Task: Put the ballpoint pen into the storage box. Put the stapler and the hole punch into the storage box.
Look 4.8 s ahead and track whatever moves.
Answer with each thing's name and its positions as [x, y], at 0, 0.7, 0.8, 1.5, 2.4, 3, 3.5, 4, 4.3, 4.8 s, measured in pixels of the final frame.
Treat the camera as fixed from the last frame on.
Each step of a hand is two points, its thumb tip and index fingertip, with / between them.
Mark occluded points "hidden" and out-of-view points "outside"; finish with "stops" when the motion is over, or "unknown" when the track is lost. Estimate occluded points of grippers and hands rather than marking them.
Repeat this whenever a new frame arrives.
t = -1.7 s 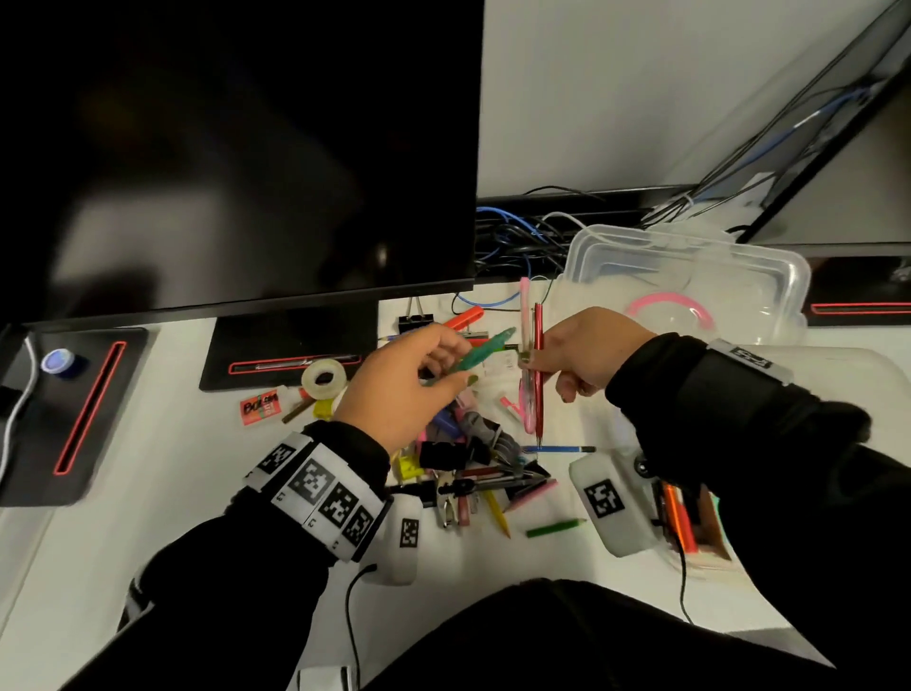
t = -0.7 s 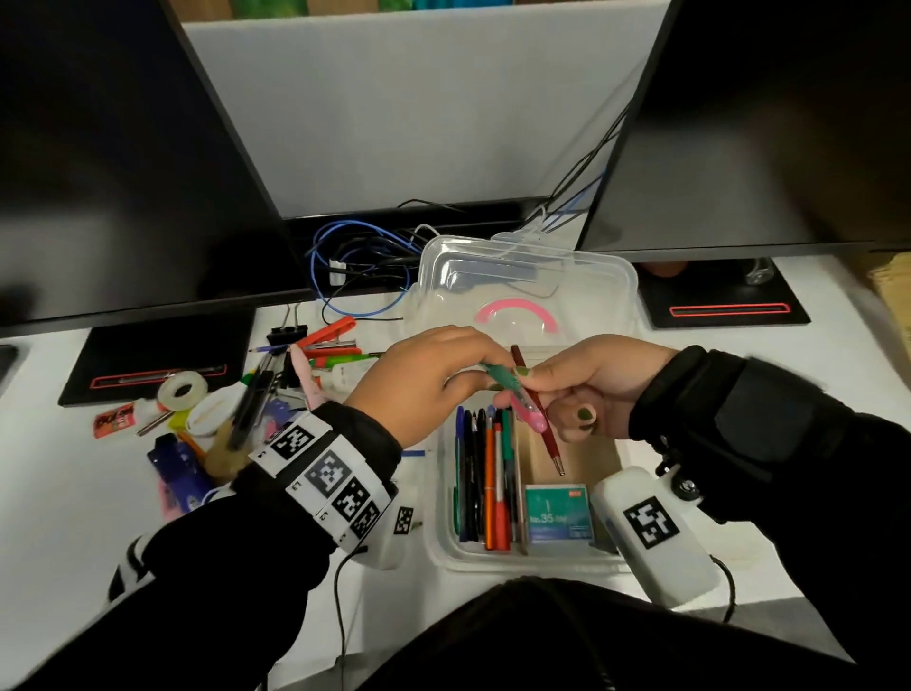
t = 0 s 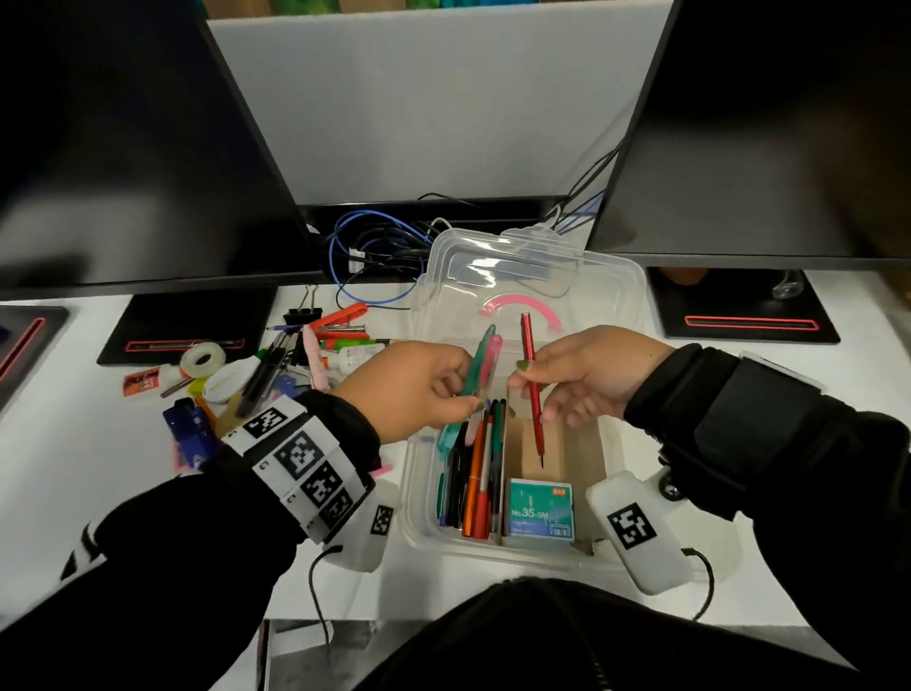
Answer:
green ballpoint pen: [468, 385] [467, 473] [468, 479] [459, 492] [433, 467] [433, 467] [433, 467] [433, 467] [433, 467] hidden
pink ballpoint pen: [484, 382] [497, 428] [499, 434] hidden [475, 483] [475, 483] [475, 483] [475, 483] hidden hidden
red ballpoint pen: [534, 388] [561, 384] [561, 388] [542, 428] [453, 467] [445, 473] [445, 473] [445, 473] [445, 473] hidden
left hand: [482, 404]/[472, 400] [490, 448]/[479, 446] [487, 454]/[474, 455] [482, 446]/[479, 442] [418, 425]/[425, 384] [414, 438]/[422, 384] [415, 438]/[422, 385] [415, 431]/[426, 379] [320, 404]/[344, 365] [187, 413]/[213, 394]
right hand: [516, 372]/[507, 387] [566, 381]/[528, 378] [570, 386]/[533, 382] [546, 409]/[528, 410] [465, 465]/[461, 473] [461, 446]/[463, 445] [482, 450]/[486, 433] [441, 428]/[433, 427] [396, 392]/[414, 402] [257, 416]/[277, 410]

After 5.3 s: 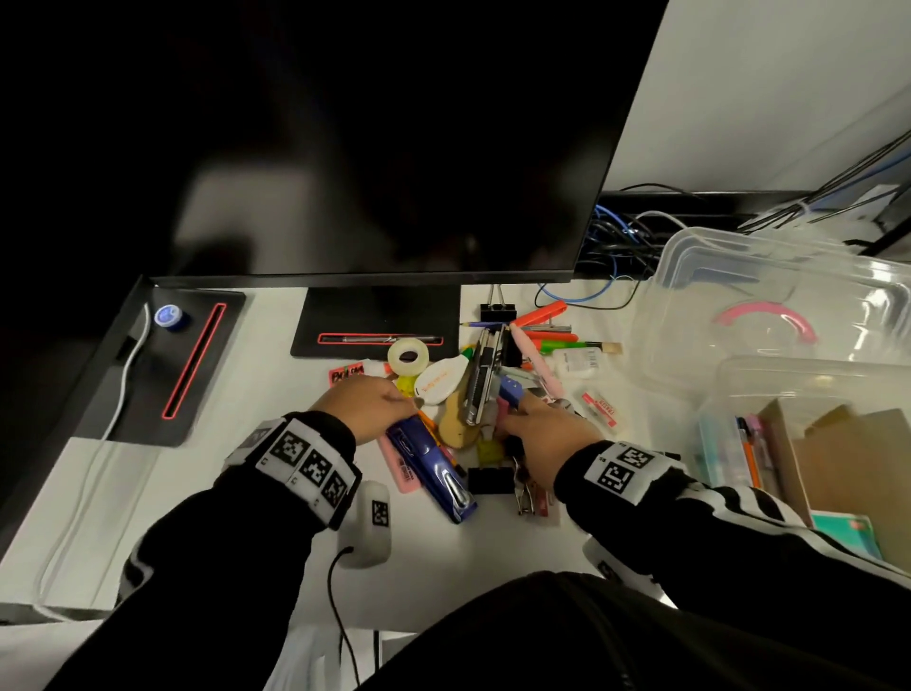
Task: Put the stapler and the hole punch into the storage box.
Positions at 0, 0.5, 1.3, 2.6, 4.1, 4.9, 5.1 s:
large dark blue stapler: [431, 469] [431, 469] [431, 469] [431, 469] [439, 485] [766, 415] outside
long black stapler: [484, 376] [484, 376] [484, 376] [484, 376] [510, 341] [893, 335] outside
pale pink utility knife: [534, 359] [525, 345] [535, 395] [566, 413] [566, 413] [566, 413] hidden
left hand: [419, 403]/[410, 414] [379, 383]/[377, 375] [395, 399]/[399, 397] [445, 414]/[449, 395] [437, 436]/[430, 431] [714, 338]/[673, 332] outside/[852, 328]
right hand: [527, 458]/[494, 429] [528, 366]/[519, 341] [567, 417]/[556, 399] [579, 376]/[567, 363] [534, 339]/[535, 364] outside/[904, 274] outside

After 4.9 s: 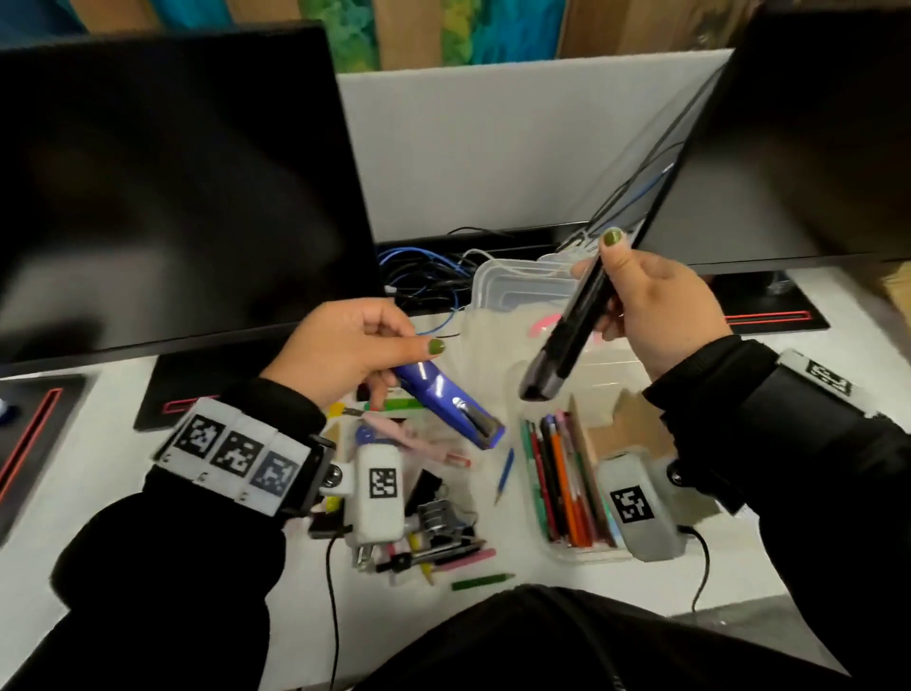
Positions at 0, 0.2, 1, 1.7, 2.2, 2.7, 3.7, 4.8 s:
large dark blue stapler: [448, 402] [572, 379] [715, 425] [742, 436] [724, 460] [691, 468] [698, 467] [698, 467]
long black stapler: [572, 325] [695, 329] [707, 366] [715, 369] [664, 391] [683, 399] [724, 416] [678, 377]
left hand: [436, 347]/[415, 347] [566, 323]/[537, 324] [686, 352]/[678, 349] [559, 380]/[568, 364] [519, 385]/[540, 376] [522, 388]/[545, 378] [536, 366]/[542, 366] [685, 348]/[694, 352]
right hand: [609, 229]/[570, 278] [714, 218]/[665, 288] [686, 410]/[731, 399] [730, 411]/[727, 386] [697, 430]/[704, 421] [681, 443]/[681, 443] [708, 397]/[678, 389] [693, 378]/[682, 362]

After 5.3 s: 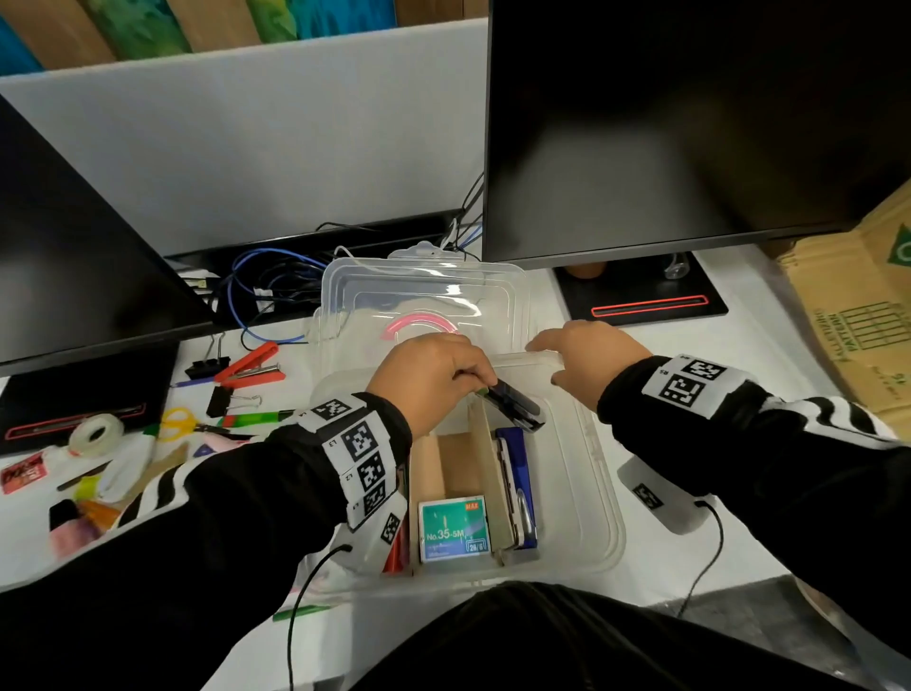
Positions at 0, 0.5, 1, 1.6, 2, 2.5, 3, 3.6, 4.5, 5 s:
long black stapler: [510, 402] [501, 399] [487, 396] [484, 381] stops
small light blue stapler: hidden hidden hidden hidden [212, 470] [212, 470] [212, 470] [212, 470] [211, 463] [196, 461]
left hand: [482, 374]/[497, 379] [468, 368]/[479, 365] [425, 369]/[465, 360] [219, 401]/[250, 397] [87, 502]/[120, 494] [145, 560]/[164, 516] [165, 561]/[178, 515] [168, 555]/[189, 492] [161, 537]/[190, 507] [141, 495]/[143, 434]
right hand: [555, 370]/[525, 341] [551, 356]/[521, 340] [548, 353]/[520, 335] [470, 355]/[478, 325] [212, 425]/[216, 429] [215, 491]/[234, 468] [184, 550]/[203, 509] [237, 457]/[241, 426] [202, 473]/[235, 480] [214, 447]/[215, 458]

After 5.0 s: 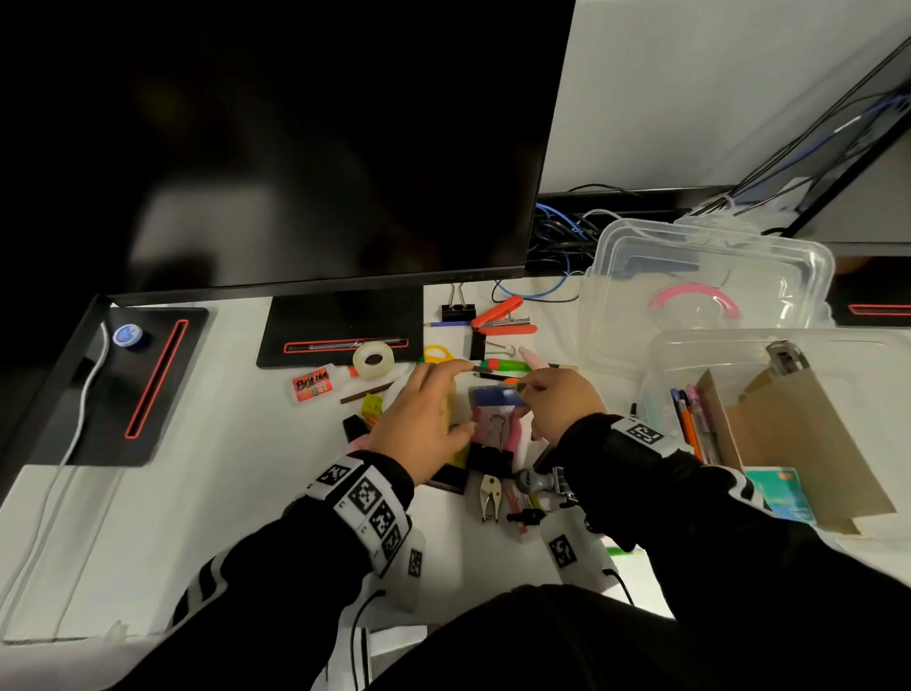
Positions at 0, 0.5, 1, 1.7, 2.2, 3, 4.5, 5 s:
small light blue stapler: [497, 396] [463, 386] [438, 386] [437, 394] [483, 369] [757, 367] [741, 394] [734, 395]
small red stapler: [503, 318] [503, 318] [494, 321] [490, 325] [542, 343] [873, 361] hidden hidden
left hand: [472, 418]/[474, 362] [449, 395]/[451, 366] [425, 396]/[430, 370] [424, 407]/[431, 382] [474, 387]/[475, 358] [748, 393]/[760, 365] [753, 403]/[732, 381] [736, 401]/[724, 377]
right hand: [527, 385]/[514, 396] [507, 355]/[510, 346] [519, 332]/[508, 309] [500, 330]/[508, 323] [532, 346]/[564, 364] [885, 358]/[884, 354] unknown

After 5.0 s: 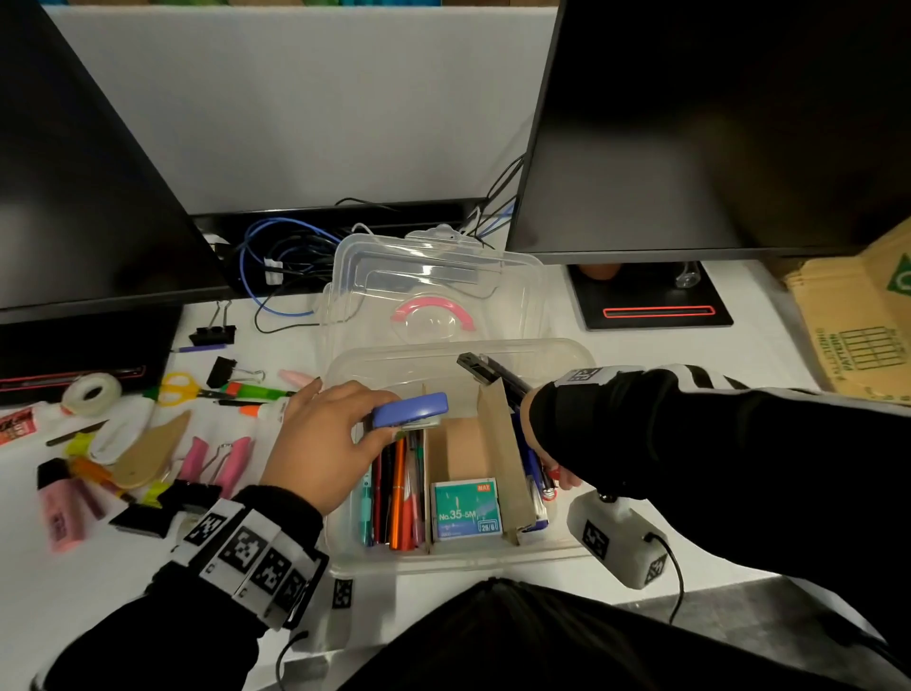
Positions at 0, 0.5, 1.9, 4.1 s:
small light blue stapler: [408, 412] [409, 409] [591, 483] [557, 490]
left hand: [393, 420]/[402, 395] [398, 421]/[402, 394] [364, 426]/[404, 410] [362, 428]/[397, 424]

